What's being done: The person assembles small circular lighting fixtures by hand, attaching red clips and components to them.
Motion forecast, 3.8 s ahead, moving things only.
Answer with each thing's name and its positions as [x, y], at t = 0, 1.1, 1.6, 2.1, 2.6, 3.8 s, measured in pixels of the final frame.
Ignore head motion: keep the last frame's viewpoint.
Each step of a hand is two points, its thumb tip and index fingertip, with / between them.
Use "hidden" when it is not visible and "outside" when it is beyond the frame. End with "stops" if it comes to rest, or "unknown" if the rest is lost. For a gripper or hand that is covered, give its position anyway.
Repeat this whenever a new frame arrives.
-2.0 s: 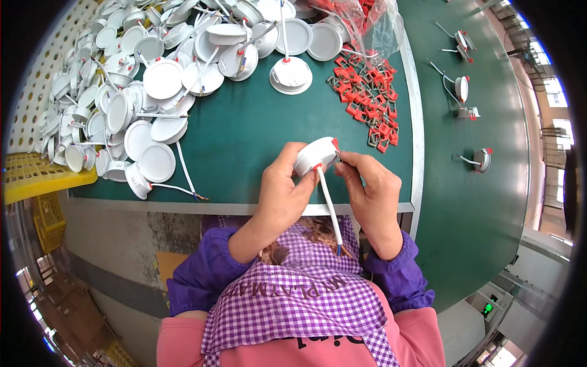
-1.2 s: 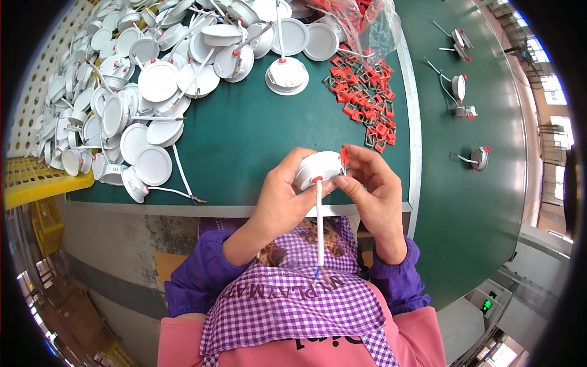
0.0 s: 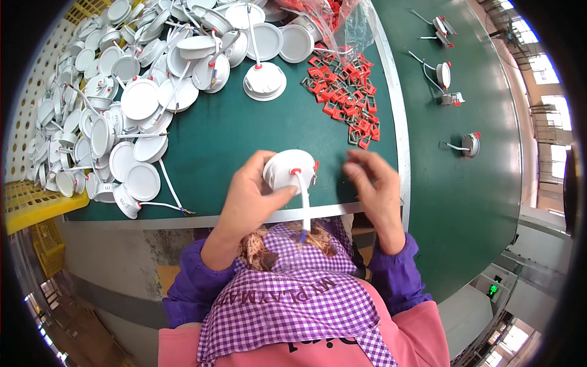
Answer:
white round downlight with cable: [290, 172] [294, 171] [292, 169] [298, 166] [308, 174] [445, 111]
white round downlight with cable: [264, 79] [264, 79] [264, 79] [264, 79] [264, 79] [268, 100]
red spring clip: hidden [333, 140] [311, 158] [316, 155] [332, 160] hidden
left hand: [295, 190]/[290, 163] [305, 187]/[297, 161] [305, 180]/[295, 160] [303, 180]/[300, 159] [317, 191]/[315, 169] [283, 113]/[259, 84]
right hand: [347, 169]/[350, 155] [338, 140]/[337, 132] [320, 175]/[321, 166] [322, 175]/[321, 167] [330, 184]/[336, 144] [358, 154]/[360, 148]

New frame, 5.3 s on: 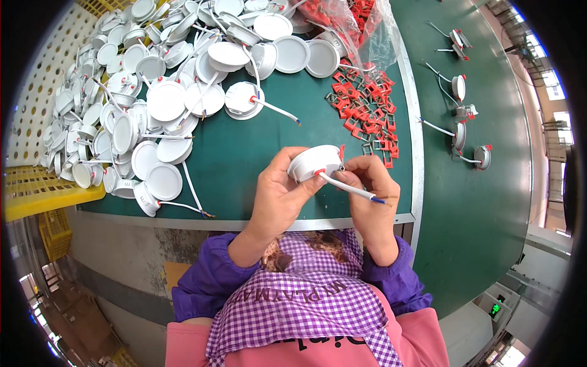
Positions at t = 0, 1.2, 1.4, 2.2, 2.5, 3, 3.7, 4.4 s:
white round downlight with cable: [316, 163] [315, 188] [313, 183] [310, 181] [315, 190] [365, 180] [451, 137] [451, 137]
white round downlight with cable: [242, 99] [242, 99] [242, 99] [242, 99] [242, 99] [242, 99] [267, 123] [291, 180]
red spring clip: hidden [358, 150] [343, 164] [333, 171] [343, 174] [391, 162] hidden hidden
red spring clip: hidden hidden hidden hidden hidden hidden [360, 155] [343, 162]
left hand: [323, 176]/[315, 154] [310, 187]/[310, 171] [320, 192]/[314, 168] [325, 191]/[321, 169] [333, 202]/[330, 179] [336, 196]/[341, 166] [271, 137]/[262, 102] [305, 173]/[297, 165]
right hand: [340, 176]/[346, 165] [367, 159]/[368, 147] [351, 166]/[353, 155] [343, 189]/[341, 180] [344, 194]/[349, 170] [389, 182]/[390, 158] [370, 165]/[367, 156] [348, 170]/[351, 170]

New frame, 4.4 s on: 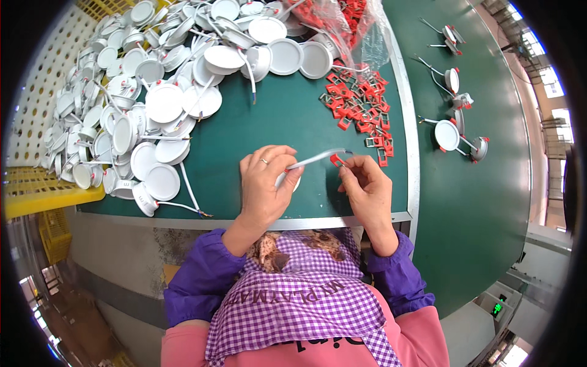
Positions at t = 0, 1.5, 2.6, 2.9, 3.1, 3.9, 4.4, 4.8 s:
white round downlight with cable: [285, 179] [304, 174] [305, 175] [305, 173] [303, 172] [317, 176] [450, 126] [459, 118]
red spring clip: hidden hidden [373, 134] [329, 159] [329, 162] [358, 169] [453, 148] hidden
left hand: [299, 173]/[291, 165] [316, 178]/[310, 161] [299, 181]/[299, 157] [314, 181]/[310, 162] [316, 181]/[311, 163] [332, 196]/[334, 175] [235, 86]/[244, 55] [230, 79]/[233, 62]
right hand: [343, 169]/[345, 168] [330, 183]/[339, 177] [364, 150]/[370, 150] [340, 172]/[342, 164] [337, 180]/[338, 171] [351, 193]/[357, 156] [453, 148]/[447, 143] [381, 163]/[384, 158]

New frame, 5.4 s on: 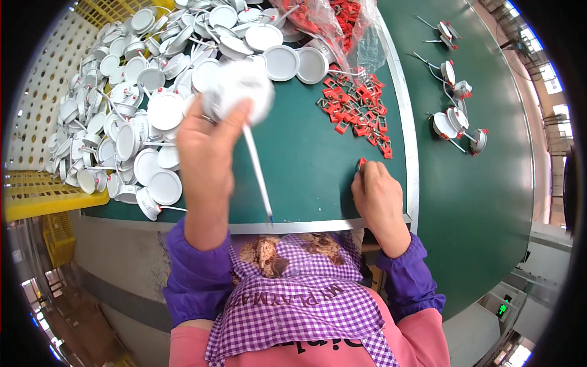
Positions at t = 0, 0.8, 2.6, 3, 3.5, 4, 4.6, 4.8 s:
white round downlight with cable: [238, 92] [301, 158] [313, 164] [299, 155] [290, 162] [292, 166] [286, 161] [283, 164]
red spring clip: [361, 165] [331, 153] [334, 158] [310, 178] [301, 184] [304, 188] hidden hidden
left hand: [243, 100]/[236, 85] [313, 168]/[303, 147] [315, 180]/[310, 158] [298, 168]/[291, 144] [290, 169]/[288, 150] [296, 169]/[294, 152] [291, 164]/[288, 148] [299, 171]/[292, 152]
right hand: [359, 175]/[366, 176] [332, 169]/[334, 162] [325, 170]/[333, 155] [386, 138]/[390, 132] [347, 153]/[350, 147] [331, 146]/[338, 143] [331, 143]/[333, 135] [331, 136]/[337, 131]

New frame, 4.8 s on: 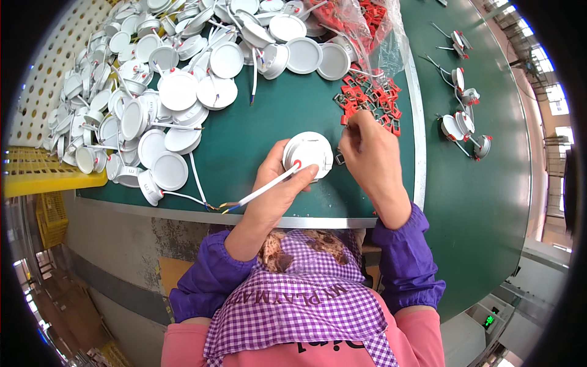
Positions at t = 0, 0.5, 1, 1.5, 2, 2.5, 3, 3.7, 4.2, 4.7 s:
white round downlight with cable: [307, 156] [311, 159] [314, 161] [330, 173] [359, 187] [463, 164] stops
white round downlight with cable: [274, 61] [274, 61] [274, 61] [274, 61] [274, 61] [268, 62] [292, 122] [297, 148] [299, 147] [302, 155]
red spring clip: [347, 120] [329, 144] [335, 147] [358, 163] [380, 177] hidden hidden hidden hidden hidden
red spring clip: hidden hidden hidden hidden [344, 156] [344, 156] [336, 151] [331, 138] [325, 141] [329, 144]
left hand: [314, 166]/[307, 146] [320, 168]/[314, 154] [321, 175]/[317, 158] [347, 191]/[341, 164] [361, 208]/[364, 181] [253, 62]/[272, 74] [281, 126]/[294, 122] [307, 156]/[298, 139] [311, 156]/[300, 138] [314, 167]/[307, 151]
right hand: [348, 134]/[354, 130] [340, 160]/[337, 152] [343, 166]/[340, 157] [351, 188]/[359, 150] [376, 197]/[378, 170] [389, 163]/[387, 159] [337, 158]/[347, 156] [336, 145]/[342, 138] [327, 159]/[331, 150] [324, 164]/[334, 145]

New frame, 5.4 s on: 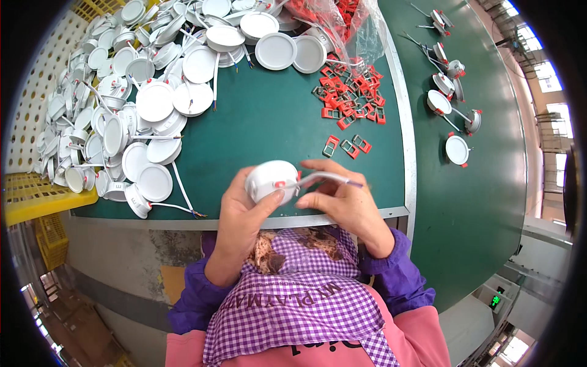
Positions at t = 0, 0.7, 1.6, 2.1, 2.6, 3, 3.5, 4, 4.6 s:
white round downlight with cable: [272, 183] [281, 173] [290, 178] [324, 183] [454, 130] [457, 147] stops
white round downlight with cable: [276, 51] [276, 51] [276, 51] [276, 51] [276, 51] [276, 51] [238, 97] [232, 88] [232, 88]
white round downlight with cable: [308, 54] [308, 54] [308, 54] [308, 54] [315, 46] [302, 62] [311, 97] [308, 133] [303, 195]
white round downlight with cable: [319, 39] [319, 39] [319, 39] [319, 39] [319, 39] [320, 45] [320, 56] [319, 72] [272, 65]
red spring clip: [331, 146] [309, 145] [321, 156] [354, 162] hidden hidden hidden hidden hidden
red spring clip: [349, 149] [349, 149] [349, 149] [349, 149] [349, 149] [349, 149] [350, 136] [352, 138] [360, 129]
left hand: [278, 191]/[269, 171] [291, 181]/[285, 162] [312, 186]/[305, 164] [340, 199]/[337, 170] [344, 65]/[303, 36] [328, 62]/[305, 36] [299, 108]/[314, 76] [312, 93]/[315, 62] [240, 71]/[265, 64]
right hand: [305, 192]/[306, 172] [325, 153]/[325, 141] [327, 179]/[332, 155] [353, 188]/[355, 150] [468, 145]/[468, 141] [391, 153]/[391, 145] [349, 155]/[347, 140] [352, 157]/[347, 147] [370, 132]/[369, 125]

